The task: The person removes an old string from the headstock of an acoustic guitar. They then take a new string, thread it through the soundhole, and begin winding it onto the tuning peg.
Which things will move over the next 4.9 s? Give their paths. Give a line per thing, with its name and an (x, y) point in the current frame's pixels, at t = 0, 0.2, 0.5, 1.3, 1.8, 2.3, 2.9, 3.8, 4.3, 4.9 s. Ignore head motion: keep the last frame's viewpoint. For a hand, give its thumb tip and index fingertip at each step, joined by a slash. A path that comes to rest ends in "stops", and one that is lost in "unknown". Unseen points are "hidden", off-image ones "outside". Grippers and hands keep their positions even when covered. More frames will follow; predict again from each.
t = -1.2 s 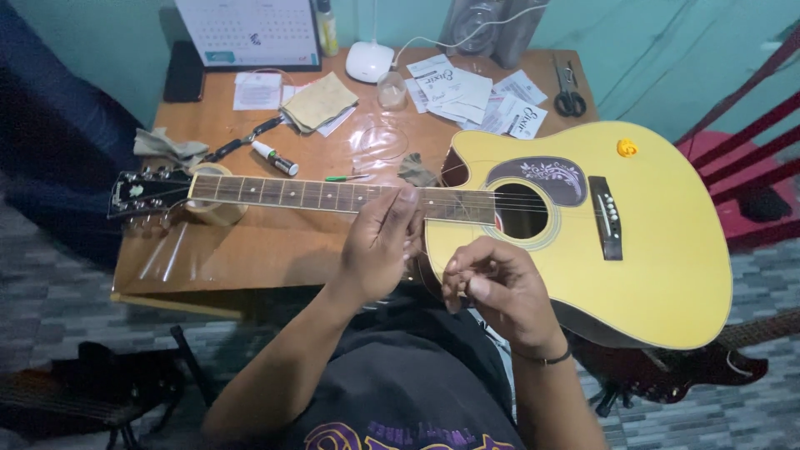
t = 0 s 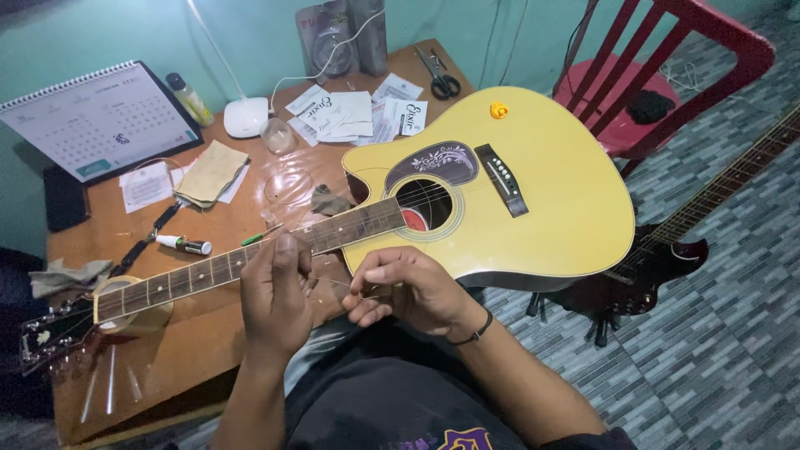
thin metal guitar string: (332, 284) (333, 282) (332, 291) (362, 243) (349, 246) (372, 325) (397, 410) (383, 344) (407, 366) (400, 328)
left hand: (278, 237)/(310, 273) (279, 238)/(311, 274) (279, 239)/(310, 274) (137, 266)/(173, 285) (60, 275)/(113, 269) outside (104, 259)/(125, 268) (394, 367)/(354, 370) (386, 318)/(384, 304) (385, 339)/(370, 340)
right hand: (365, 275)/(352, 287) (355, 292)/(351, 292) (350, 323)/(343, 300) (523, 188)/(531, 180) (520, 178)/(528, 178) (591, 173)/(594, 168) (427, 359)/(421, 359) (390, 344)/(378, 339) (451, 377)/(399, 336) (450, 344)/(433, 332)

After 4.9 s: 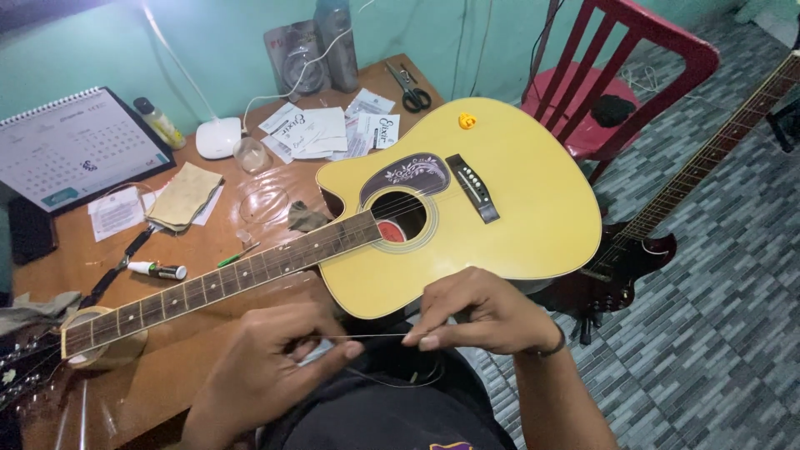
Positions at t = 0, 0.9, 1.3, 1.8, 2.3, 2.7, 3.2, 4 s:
thin metal guitar string: (372, 336) (348, 348) (338, 307) (312, 309) (363, 263) (379, 237) (374, 244) (369, 238)
left hand: (358, 348)/(344, 351) (360, 335)/(358, 291) (326, 300)/(326, 293) (365, 258)/(358, 250) (425, 242)/(419, 235) (441, 209)/(432, 201) (439, 193)/(436, 188) (408, 205)/(408, 202)
right hand: (423, 348)/(405, 337) (365, 330)/(358, 317) (398, 334)/(393, 322) (480, 229)/(478, 216) (428, 251)/(427, 236) (499, 190)/(494, 184) (489, 181)/(484, 174) (482, 190)/(475, 185)

